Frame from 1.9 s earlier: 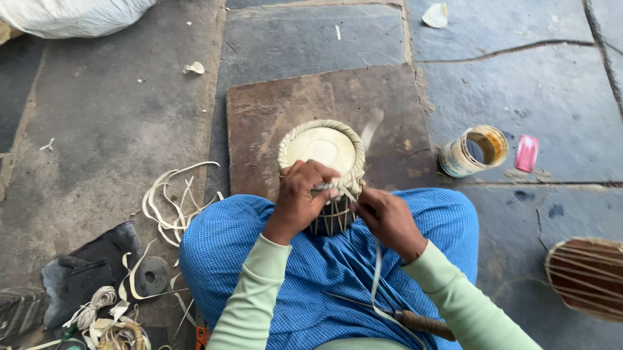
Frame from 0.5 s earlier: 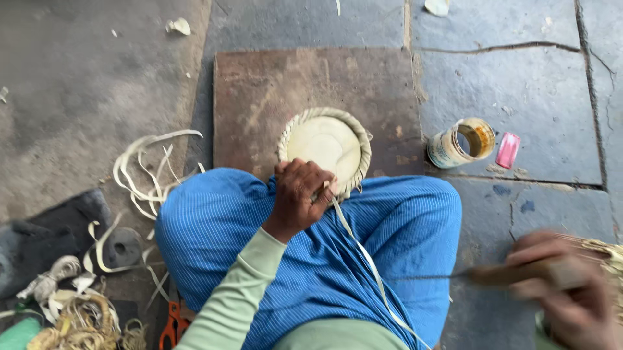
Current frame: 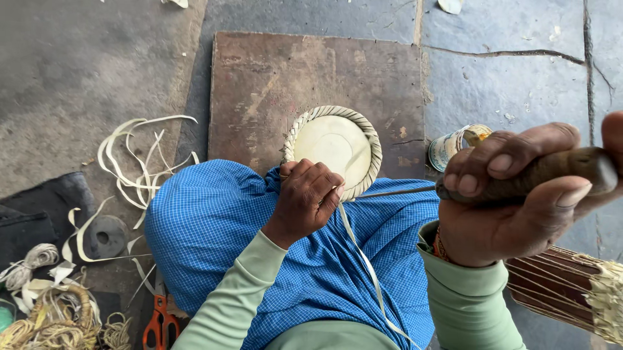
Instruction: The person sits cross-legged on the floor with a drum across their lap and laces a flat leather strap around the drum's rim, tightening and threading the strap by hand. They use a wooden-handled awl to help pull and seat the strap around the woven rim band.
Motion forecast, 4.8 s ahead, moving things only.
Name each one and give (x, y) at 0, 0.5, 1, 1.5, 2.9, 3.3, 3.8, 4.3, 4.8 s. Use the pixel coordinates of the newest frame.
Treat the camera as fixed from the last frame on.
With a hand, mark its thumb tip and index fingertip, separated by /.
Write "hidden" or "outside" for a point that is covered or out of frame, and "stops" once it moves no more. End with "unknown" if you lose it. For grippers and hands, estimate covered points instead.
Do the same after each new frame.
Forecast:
small drum with cream head and woven rim: (332, 152) (330, 151) (328, 153) (327, 151) (324, 142) (327, 148) (328, 153) (329, 155) (332, 158)
wooden-handled awl: (477, 185) (440, 181) (458, 216) (471, 236) (395, 273) (348, 260) (365, 283) stops
flat cream leather lacing strap: (366, 261) (364, 261) (363, 264) (364, 264) (370, 246) (377, 236) (370, 216) (360, 221) (366, 206)
left hand: (342, 188)/(341, 184) (345, 190)/(344, 184) (343, 210)/(345, 195) (348, 210)/(350, 194) (347, 194)/(351, 182) (346, 191)/(349, 186) (340, 196)/(351, 186) (340, 198)/(350, 190) (353, 208)/(345, 200)
right hand: (580, 195)/(589, 138) (590, 191)/(478, 146) (482, 228)/(447, 200) (499, 272)/(458, 225) (417, 276)/(395, 257) (350, 274)/(343, 270) (366, 231)/(359, 235) (369, 227)/(362, 227) (384, 216)/(367, 199)

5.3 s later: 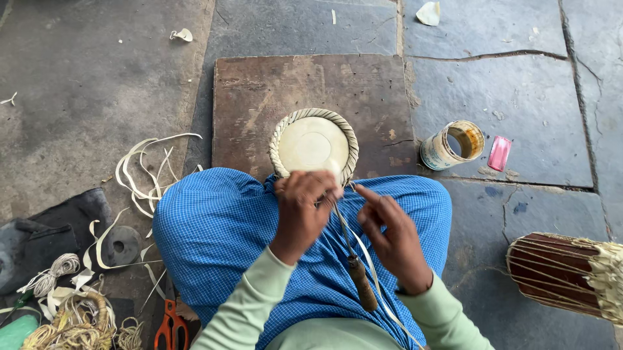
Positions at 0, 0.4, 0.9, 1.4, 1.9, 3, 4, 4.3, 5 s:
wooden-handled awl: (357, 271) (351, 272) (350, 269) (363, 274) (363, 274) (363, 274) (363, 274) (363, 280) (354, 172)
flat cream leather lacing strap: (341, 212) (334, 207) (335, 210) (357, 239) (365, 234) (366, 232) (330, 200) (351, 247) (351, 247)
left hand: (340, 190)/(334, 187) (323, 175)/(319, 176) (327, 175)/(321, 174) (329, 180)/(323, 183) (330, 182)/(326, 182) (330, 194)/(329, 169) (326, 202)/(328, 178) (327, 202)/(333, 173) (323, 193)/(298, 140)
right hand: (358, 224)/(356, 195) (341, 253)/(326, 251) (343, 252)/(328, 256) (346, 189)/(342, 174) (344, 181)/(352, 175) (362, 202)/(361, 197) (331, 213)/(334, 215) (356, 277)/(363, 265) (351, 176)/(351, 188)

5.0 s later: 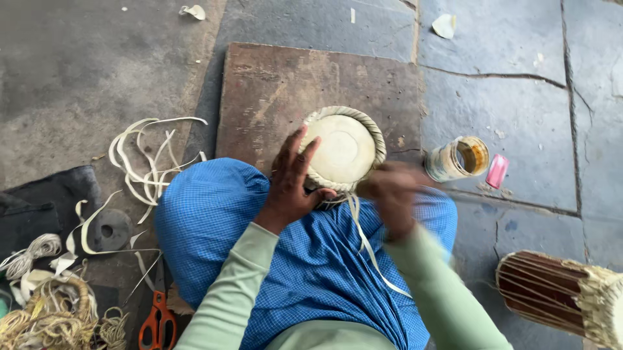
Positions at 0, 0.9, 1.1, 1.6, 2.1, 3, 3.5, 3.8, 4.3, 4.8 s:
small drum with cream head and woven rim: (340, 151) (352, 143) (341, 147) (324, 150) (335, 149) stops
wooden-handled awl: (391, 182) (447, 204) (500, 212) (502, 170) (516, 144) (352, 76) (340, 73) (350, 118) stops
flat cream leather lacing strap: (370, 251) (370, 251) (370, 251) (370, 251) (370, 251) (370, 251) (370, 251) (370, 251) (339, 255) (336, 259)
left hand: (338, 196)/(319, 139) (345, 157)/(337, 126) (316, 144)/(327, 122) (303, 156)/(305, 132) (330, 165)/(337, 149) (326, 172)/(332, 151) (328, 167)/(330, 153) (308, 193)/(307, 192) (319, 209)/(319, 218) (311, 222)/(325, 214)
right hand: (375, 183)/(373, 195) (453, 208)/(440, 196) (495, 230)/(508, 212) (502, 173)/(519, 161) (535, 138)/(549, 128) (403, 49)/(396, 35) (386, 27)/(366, 11) (393, 148)/(378, 161) (334, 255)/(326, 261) (404, 250)/(403, 245)

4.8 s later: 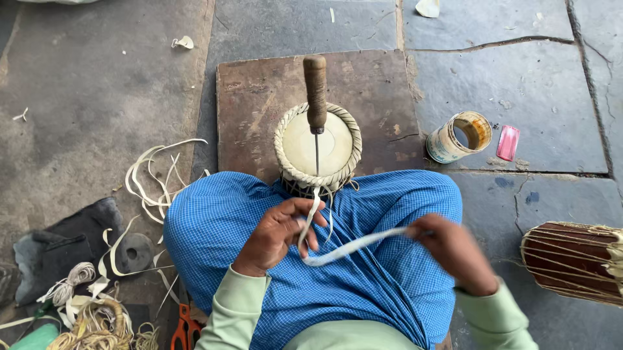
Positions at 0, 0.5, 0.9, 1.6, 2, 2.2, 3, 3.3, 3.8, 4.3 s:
wooden-handled awl: (316, 114) (316, 114) (316, 114) (316, 114) (316, 114) (316, 114) (316, 114) (316, 114) (357, 74) (355, 282)
flat cream leather lacing strap: (336, 253) (264, 258) (310, 255) (299, 244) (305, 246) (304, 242) (303, 242) (311, 235) (320, 239) (317, 220)
left hand: (304, 220)/(319, 210) (333, 245)/(339, 227) (333, 234)/(335, 229) (310, 203)/(308, 199) (313, 201)/(313, 197) (315, 201)/(316, 199) (317, 202)/(319, 196) (314, 195)/(302, 177) (320, 200)/(333, 194) (317, 182)/(314, 167)
right hand: (410, 237)/(408, 232) (344, 240)/(345, 231) (336, 236)/(346, 222) (298, 286)/(296, 271) (322, 233)/(316, 221) (325, 204)/(325, 193) (329, 200)/(334, 192) (336, 139)/(357, 108) outside (337, 291)/(322, 276)

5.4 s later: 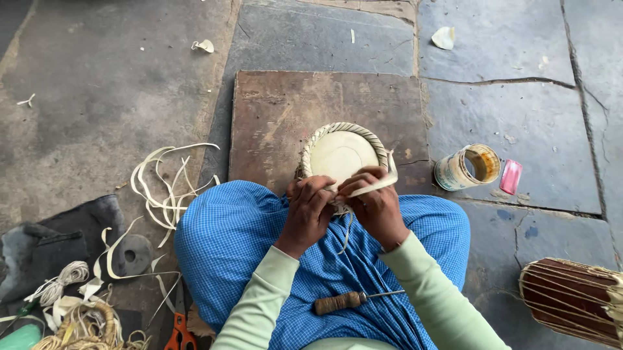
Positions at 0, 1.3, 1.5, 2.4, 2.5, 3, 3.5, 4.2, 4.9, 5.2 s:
small drum with cream head and woven rim: (345, 165) (343, 165) (342, 165) (346, 163) (344, 162) (343, 162) (343, 161) (343, 178) (341, 166) (341, 166)
wooden-handled awl: (352, 300) (365, 296) (394, 283) (546, 150) (514, 147) (432, 130) (371, 130) (328, 110) (346, 133) (346, 133)
flat cream leather lacing strap: (375, 186) (356, 161) (376, 140) (378, 159) (374, 156) (366, 149) (360, 150) (343, 190) (388, 144) (388, 144)
short cream leather lacing strap: (348, 231) (348, 231) (348, 231) (348, 231) (348, 231) (348, 231) (348, 231) (348, 231) (348, 231) (336, 251)
left hand: (333, 202)/(334, 194) (339, 193)/(334, 188) (343, 191)/(335, 180) (342, 158)/(334, 155) (344, 156)/(335, 153) (347, 157)/(338, 154) (346, 158)/(337, 157) (336, 165)/(338, 145) (309, 189)/(303, 189) (342, 221)/(344, 230)
right hand: (348, 199)/(346, 193) (334, 314)/(330, 300) (370, 295)/(364, 277) (556, 125)/(557, 129) (532, 122)/(523, 129) (491, 102)/(450, 115) (424, 83)/(409, 108) (315, 60)/(320, 93) (389, 202)/(380, 211) (336, 258)/(330, 262)

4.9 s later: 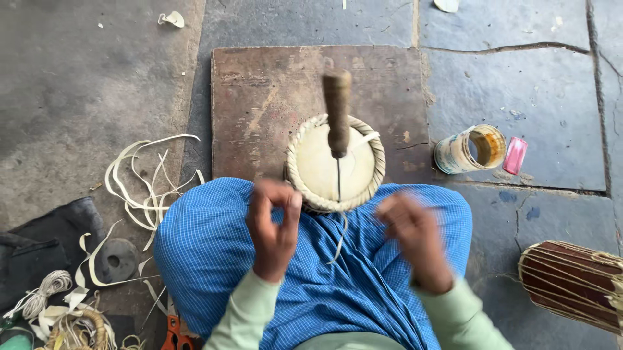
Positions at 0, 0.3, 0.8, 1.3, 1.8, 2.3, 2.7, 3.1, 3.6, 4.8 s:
small drum with cream head and woven rim: (335, 163) (335, 163) (335, 163) (335, 163) (335, 163) (335, 163) (335, 163) (331, 161) (345, 173) (336, 159)
wooden-handled awl: (338, 134) (338, 134) (338, 134) (338, 134) (338, 134) (338, 134) (338, 134) (334, 130) (498, 61) (339, 311)
short cream leather lacing strap: (342, 238) (331, 253) (330, 225) (324, 222) (323, 223) (327, 224) (331, 219) (338, 221) hidden (362, 199)
left hand: (298, 192)/(292, 191) (336, 219)/(339, 227) (338, 223)/(335, 213) (320, 212)/(319, 209) (316, 211)/(315, 208) (324, 212)/(324, 207) (324, 212)/(312, 204) (331, 211)/(342, 192) (337, 219)/(356, 216) (340, 203)/(329, 191)
right hand: (387, 199)/(377, 209) (332, 256)/(325, 261) (343, 236)/(346, 232) (352, 220)/(353, 218) (344, 228)/(345, 227) (339, 217)/(341, 210) (352, 205)/(357, 200) (310, 143)/(358, 95) (423, 125)/(399, 118) (340, 207)/(345, 197)

